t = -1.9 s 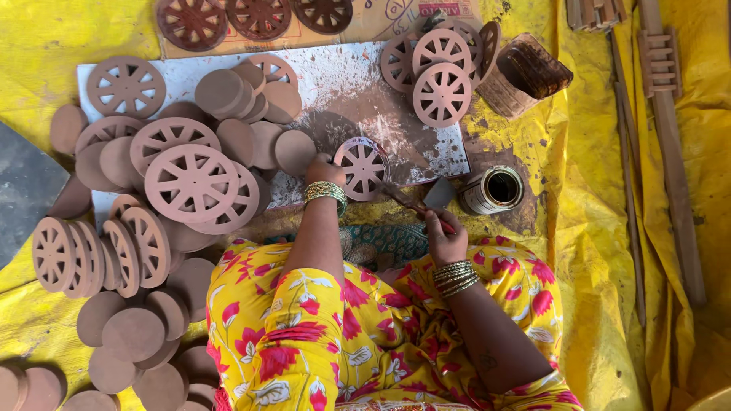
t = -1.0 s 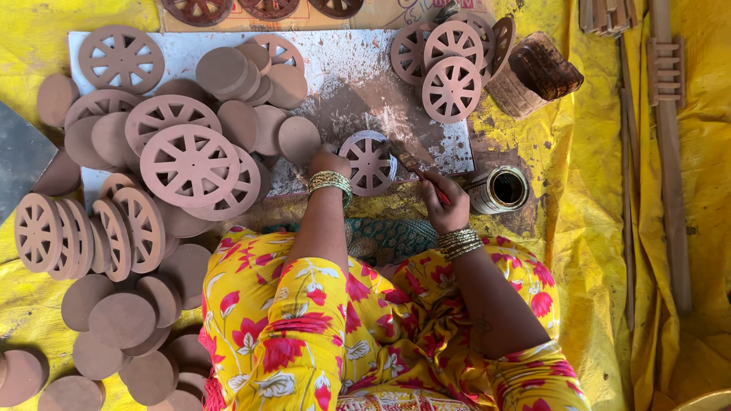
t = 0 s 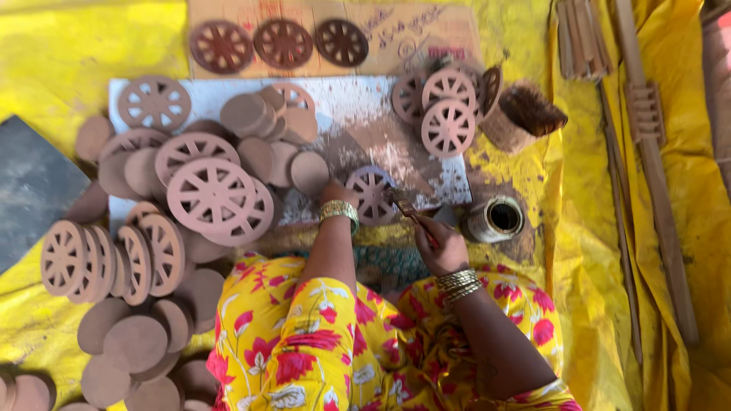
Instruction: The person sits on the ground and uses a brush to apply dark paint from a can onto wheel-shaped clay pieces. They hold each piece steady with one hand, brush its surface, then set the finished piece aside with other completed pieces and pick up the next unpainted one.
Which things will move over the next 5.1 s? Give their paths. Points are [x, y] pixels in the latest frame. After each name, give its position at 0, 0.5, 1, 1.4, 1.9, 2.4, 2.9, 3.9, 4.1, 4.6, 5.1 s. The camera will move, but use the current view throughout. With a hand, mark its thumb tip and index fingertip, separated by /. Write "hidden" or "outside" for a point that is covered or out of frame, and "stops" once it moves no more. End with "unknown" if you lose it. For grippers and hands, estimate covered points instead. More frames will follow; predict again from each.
red-handled paintbrush: [412, 215] [413, 212] [405, 248] [409, 241] [398, 243] [407, 225] [373, 206] [403, 245] [388, 217] [402, 202] [404, 244]
left hand: [351, 183]/[346, 176] [349, 184]/[343, 179] [347, 186]/[342, 183] [345, 187]/[340, 186] [342, 187]/[336, 188] [343, 185]/[337, 188] [349, 180]/[344, 184] [329, 167]/[332, 187] [329, 171]/[333, 189] [335, 174]/[337, 193] [341, 169]/[341, 188]
right hand: [417, 228]/[417, 218] [414, 222]/[414, 213] [405, 261]/[406, 255] [406, 255]/[408, 248] [398, 260]/[398, 251] [404, 235]/[406, 224] [375, 222]/[377, 205] [406, 257]/[403, 243] [394, 232]/[394, 218] [403, 212]/[404, 201] [407, 257]/[407, 243]

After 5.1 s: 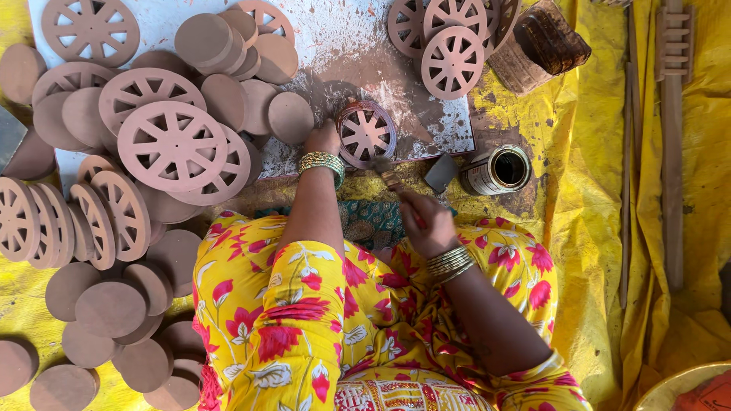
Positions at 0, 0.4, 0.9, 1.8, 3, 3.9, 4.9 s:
small spoked clay wheel: [365, 135] [366, 137] [362, 136] [356, 137] [346, 136] [349, 139] [362, 136]
red-handled paintbrush: [399, 192] [372, 192] [366, 179] [369, 194] [364, 202] [407, 182] [411, 170]
left hand: [331, 108]/[331, 129] [331, 115]/[332, 131] [325, 114]/[325, 132] [324, 134]/[321, 137] [317, 132]/[312, 136] [320, 137]/[314, 138] [336, 134]/[326, 133]
right hand: [402, 206]/[401, 191] [377, 210]/[375, 191] [370, 198]/[370, 178] [379, 217]/[376, 197] [366, 231]/[367, 207] [405, 195]/[406, 181] [416, 180]/[417, 170]

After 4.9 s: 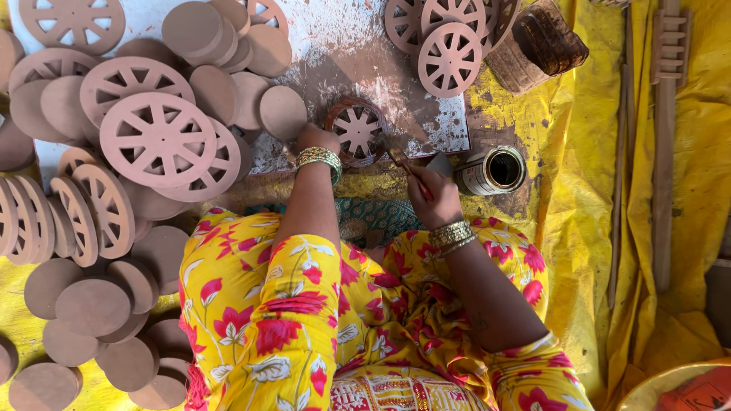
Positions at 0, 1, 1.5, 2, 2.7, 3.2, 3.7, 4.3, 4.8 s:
small spoked clay wheel: [356, 131] [349, 133] [348, 135] [336, 132] [325, 129] [327, 129] [329, 129] [341, 130] [350, 130]
red-handled paintbrush: [405, 167] [386, 179] [445, 182] [505, 187] [514, 191] [512, 191] [518, 193] [521, 172] [403, 143]
left hand: [330, 129]/[320, 127] [320, 127]/[313, 130] [316, 117]/[312, 128] [311, 102]/[303, 125] [300, 101]/[292, 126] [300, 103]/[294, 126] [302, 102]/[296, 126] [315, 101]/[308, 124] [319, 113]/[314, 131]
right hand: [410, 177]/[412, 167] [391, 196]/[391, 180] [456, 198]/[454, 185] [521, 184]/[519, 188] [537, 186]/[522, 190] [540, 188]/[523, 191] [549, 191]/[530, 193] [548, 180]/[532, 180] [423, 148]/[412, 147]

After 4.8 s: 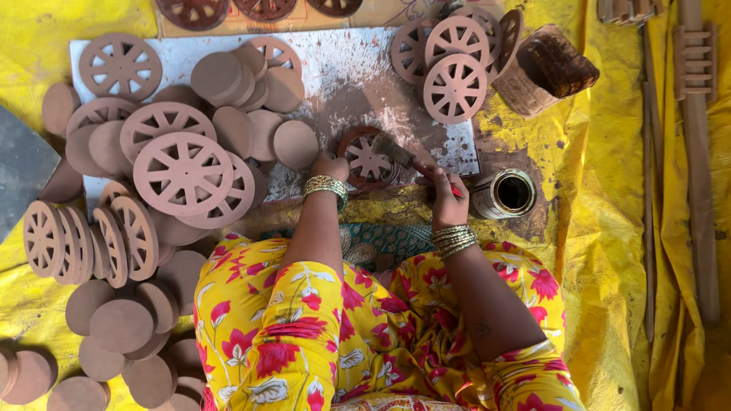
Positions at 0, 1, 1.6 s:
red-handled paintbrush: [419, 167] [394, 185] [397, 181]
left hand: [337, 142]/[334, 158] [336, 154]/[329, 156] [337, 164]/[328, 158]
right hand: [440, 171]/[428, 171] [401, 193]/[402, 185] [403, 187]/[403, 178]

